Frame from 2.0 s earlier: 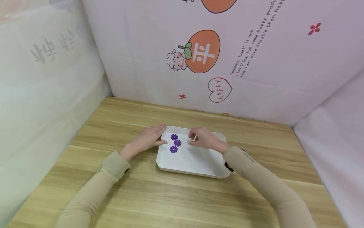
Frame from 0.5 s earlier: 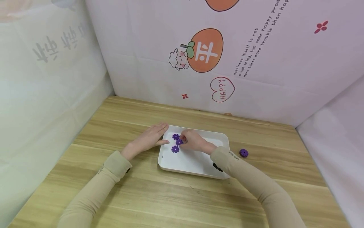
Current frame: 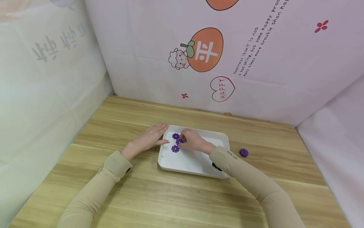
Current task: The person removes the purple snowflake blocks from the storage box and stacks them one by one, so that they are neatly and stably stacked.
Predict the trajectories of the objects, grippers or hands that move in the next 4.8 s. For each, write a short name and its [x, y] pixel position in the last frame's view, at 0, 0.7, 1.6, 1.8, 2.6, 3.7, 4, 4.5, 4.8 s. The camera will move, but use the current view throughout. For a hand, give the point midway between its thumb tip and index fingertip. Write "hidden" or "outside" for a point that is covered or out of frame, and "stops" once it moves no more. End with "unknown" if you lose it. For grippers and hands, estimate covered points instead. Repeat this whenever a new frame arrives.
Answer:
purple snowflake block: [179, 141] [183, 144] [190, 145] [192, 144] [207, 143] [231, 143] [237, 144] [245, 149] [245, 150]
right hand: [183, 143] [187, 145] [194, 146] [197, 145] [212, 145] [235, 145] [242, 146] [249, 151] [250, 152]

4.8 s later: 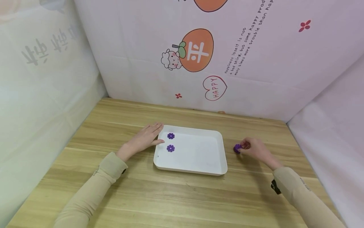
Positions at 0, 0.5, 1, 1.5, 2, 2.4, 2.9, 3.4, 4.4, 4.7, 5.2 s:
right hand: [243, 148] [243, 149] [242, 149] [243, 145] [231, 141] [220, 141] [204, 141] [190, 144] [176, 148] stops

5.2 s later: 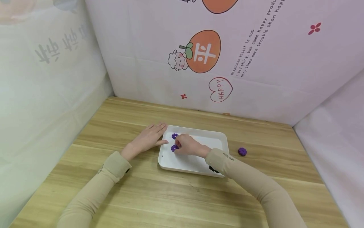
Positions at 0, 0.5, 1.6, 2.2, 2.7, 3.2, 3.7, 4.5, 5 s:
purple snowflake block: [175, 148] [175, 148] [187, 147] [201, 146] [214, 144] [227, 143] [240, 143] [243, 149] [243, 150]
right hand: [179, 149] [179, 150] [192, 148] [206, 147] [220, 146] [232, 146] [245, 146] [248, 151] [248, 151]

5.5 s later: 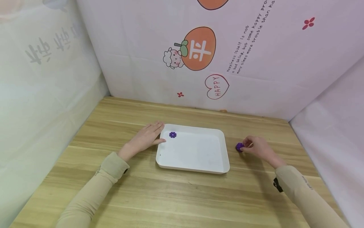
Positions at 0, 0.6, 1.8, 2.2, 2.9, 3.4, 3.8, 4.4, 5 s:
right hand: [246, 147] [244, 148] [224, 137] [207, 135] [186, 137] [179, 137] [177, 136] stops

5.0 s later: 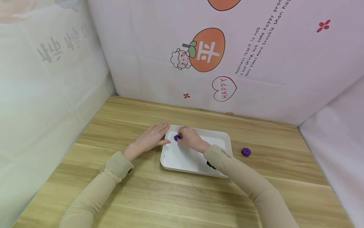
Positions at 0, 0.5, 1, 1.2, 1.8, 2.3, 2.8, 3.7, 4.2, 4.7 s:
purple snowflake block: [177, 137] [179, 141] [182, 142] [183, 143] [194, 142] [207, 143] [219, 144] [243, 145] [247, 149] [246, 150]
right hand: [181, 138] [183, 141] [185, 144] [186, 144] [198, 144] [211, 145] [224, 146] [248, 147] [253, 151] [252, 152]

